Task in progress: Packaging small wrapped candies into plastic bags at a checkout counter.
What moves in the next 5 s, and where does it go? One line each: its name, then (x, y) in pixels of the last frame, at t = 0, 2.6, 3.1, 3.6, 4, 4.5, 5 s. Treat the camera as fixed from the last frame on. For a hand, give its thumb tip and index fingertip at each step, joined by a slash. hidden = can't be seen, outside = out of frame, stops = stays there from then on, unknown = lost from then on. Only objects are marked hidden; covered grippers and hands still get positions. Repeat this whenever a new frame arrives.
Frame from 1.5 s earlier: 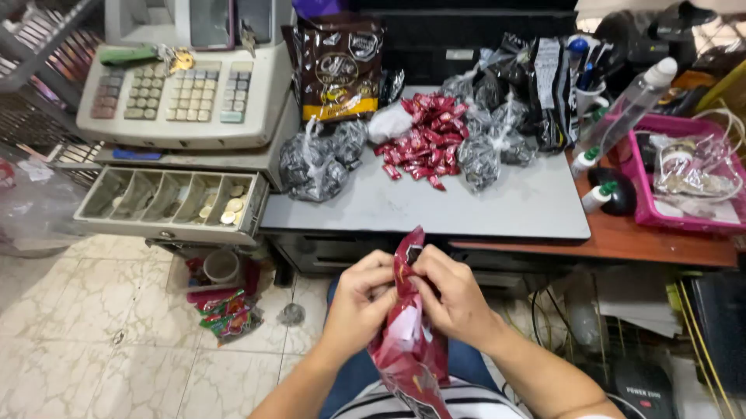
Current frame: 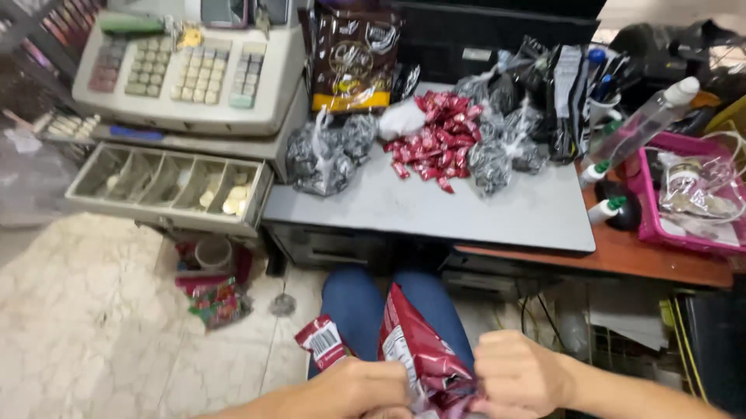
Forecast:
red Halls candy bag: (422, 358) hidden hidden (434, 13) (377, 169) (379, 168) (325, 176)
red Halls candy bag: (326, 345) (390, 207) (368, 191) (379, 182) (391, 224) (394, 226) (375, 281)
empty black candy bags: (552, 99) (552, 99) (552, 99) (552, 99) (552, 99) (534, 56) (384, 202)
left hand: (411, 407)/(397, 406) (390, 189)/(391, 186) (338, 158)/(346, 163) (322, 151)/(352, 146) (359, 179)/(348, 165) (361, 175)/(352, 161) (374, 217)/(363, 193)

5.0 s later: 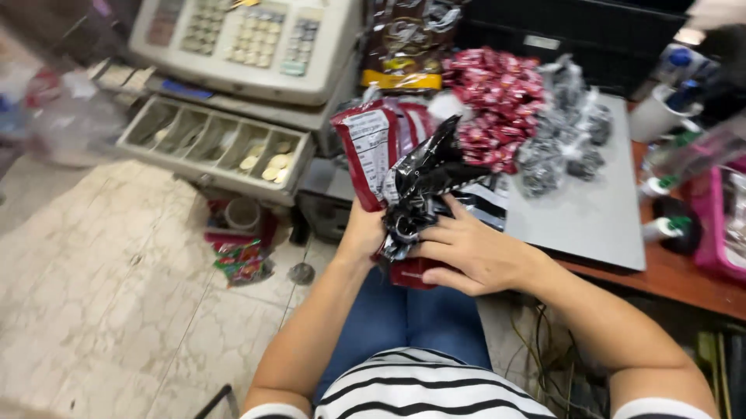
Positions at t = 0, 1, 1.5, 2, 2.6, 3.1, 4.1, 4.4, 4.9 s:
empty black candy bags: (437, 186) hidden hidden hidden outside (14, 93) hidden hidden hidden
clear trash bag with wrappers: (68, 122) (68, 122) (68, 122) (76, 120) (81, 144) (54, 130) hidden hidden hidden
left hand: (421, 199)/(412, 172) (84, 116)/(63, 101) (9, 20)/outside (32, 93)/(27, 81) (4, 97)/(17, 89) outside (391, 206)/(385, 180) (407, 199)/(419, 183) (407, 201)/(419, 187)

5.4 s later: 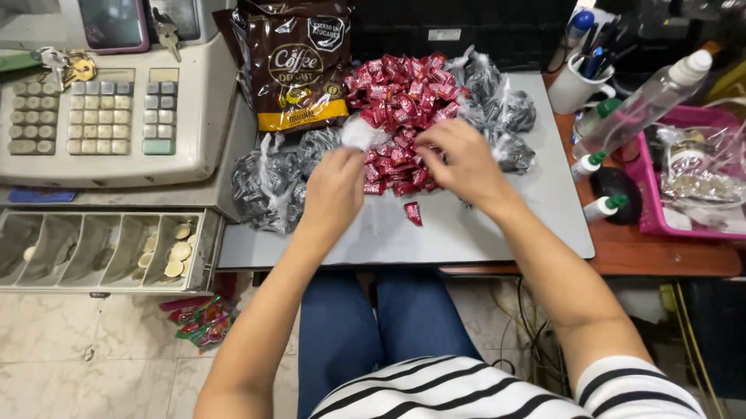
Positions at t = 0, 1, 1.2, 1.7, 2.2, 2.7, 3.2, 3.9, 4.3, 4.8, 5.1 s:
small clear plastic bag: hidden (377, 126) (375, 130) (419, 96) (382, 124) (371, 121) (387, 102) (401, 91) (386, 104) (420, 112) (416, 128)
knotted bag of dark candies: (471, 168) (471, 168) (471, 168) (471, 168) (481, 147) (490, 129) (485, 116) stops
knotted bag of dark candies: (513, 154) (513, 154) (513, 154) (513, 154) (513, 154) (528, 127) (513, 113) stops
left hand: (365, 175)/(363, 162) (376, 120)/(377, 120) (379, 127)/(375, 125) (364, 131)/(363, 133) (388, 133)/(384, 106) (377, 116)/(373, 126) (397, 129)/(388, 135) (354, 115)/(343, 89) (391, 110)/(366, 112) (397, 108)/(388, 101) (387, 118)/(405, 127)
right hand: (419, 151)/(414, 146) (381, 118)/(377, 112) (381, 120)/(380, 120) (470, 56)/(469, 61) (395, 121)/(398, 101) (494, 152)/(500, 118) (404, 135)/(424, 59) (445, 90)/(460, 59) (401, 128)/(416, 89) (460, 88)/(471, 72) (455, 120)/(448, 89)

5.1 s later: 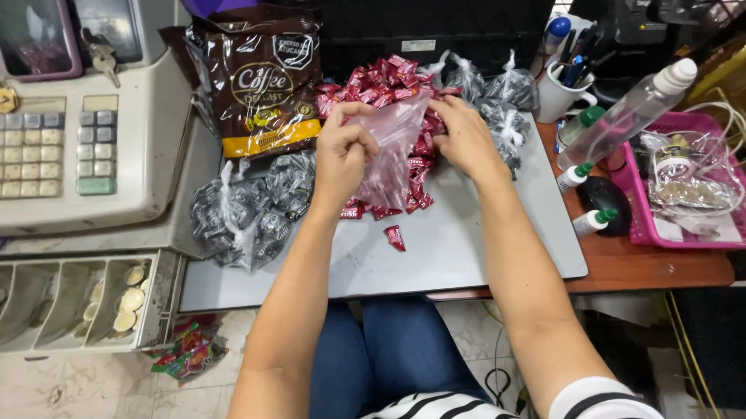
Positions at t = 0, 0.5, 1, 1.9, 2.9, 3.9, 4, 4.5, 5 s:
small clear plastic bag: (390, 149) (394, 156) (385, 172) (383, 138) (377, 131) (376, 133) (381, 133) (427, 161) (424, 160)
handful of red wrapped candies: hidden (442, 99) (391, 129) hidden (438, 124) (439, 123) (453, 115) (440, 119) (435, 126)
left hand: (358, 139)/(378, 149) (388, 145)/(388, 119) (400, 150)/(386, 104) (378, 128)/(346, 86) (372, 130)/(354, 81) (367, 129)/(353, 93) (372, 132)/(356, 91) (427, 177)/(426, 124) (422, 177)/(425, 130)
right hand: (433, 134)/(424, 102) (440, 96)/(443, 85) (400, 135)/(396, 124) (431, 152)/(418, 132) (425, 96)/(432, 104) (424, 106)/(429, 112) (436, 98)/(438, 100) (443, 92)/(434, 88) (441, 100)/(423, 92)

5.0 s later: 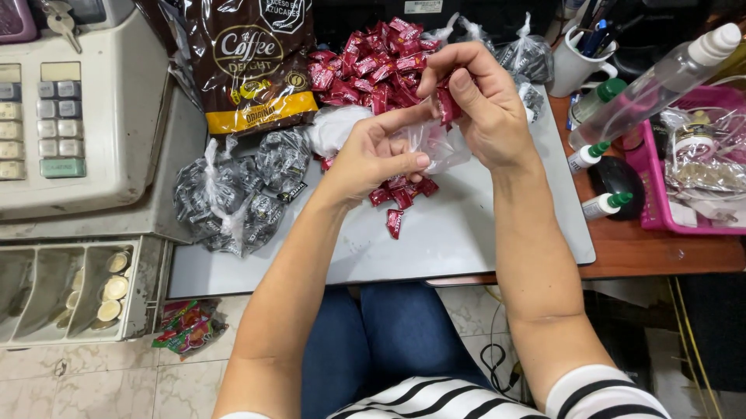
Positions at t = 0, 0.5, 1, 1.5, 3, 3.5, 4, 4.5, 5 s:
small clear plastic bag: (431, 142) (423, 139) (418, 139) (414, 139) (402, 57) (379, 35) (398, 53) (381, 22) (386, 38)
handful of red wrapped candies: (445, 105) (436, 106) (429, 116) (425, 130) outside outside outside outside outside
left hand: (429, 161)/(433, 108) (422, 155)/(425, 102) (421, 152)/(419, 97) (421, 151)/(422, 96) (388, 65)/outside (364, 37)/outside (386, 52)/outside (358, 22)/outside (360, 37)/outside
right hand: (454, 74)/(433, 64) (443, 81)/(419, 71) (444, 74)/(424, 31) (430, 96)/(409, 42) outside (425, 86)/(437, 65) outside (425, 31)/(415, 19) (425, 34)/(418, 52)

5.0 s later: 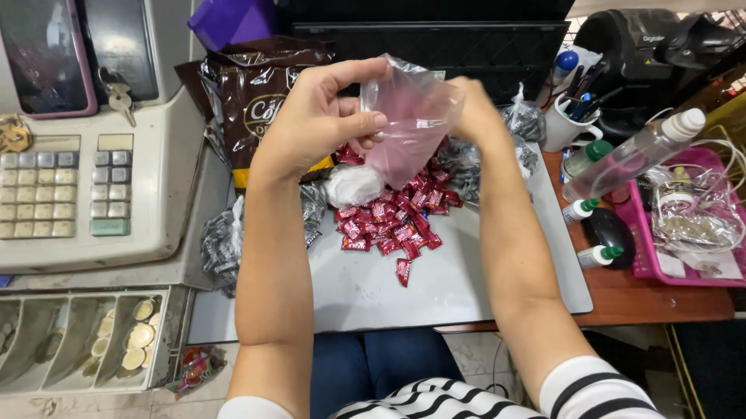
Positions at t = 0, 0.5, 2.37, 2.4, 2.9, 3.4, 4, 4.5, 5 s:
small clear plastic bag: (408, 122) (412, 142) (421, 119) (425, 121) (421, 118) (406, 104) (392, 99) (394, 114) (397, 127)
handful of red wrapped candies: (447, 70) (419, 83) hidden hidden hidden hidden hidden (473, 42) (420, 81)
left hand: (386, 122)/(388, 66) (400, 129)/(407, 75) (402, 125)/(403, 68) (404, 128)/(404, 69) (401, 117)/(404, 62) (385, 106)/(382, 47) (370, 98)/(365, 44) (383, 106)/(379, 55) (394, 116)/(398, 62)
right hand: (435, 103)/(427, 118) (425, 80)/(436, 73) unknown

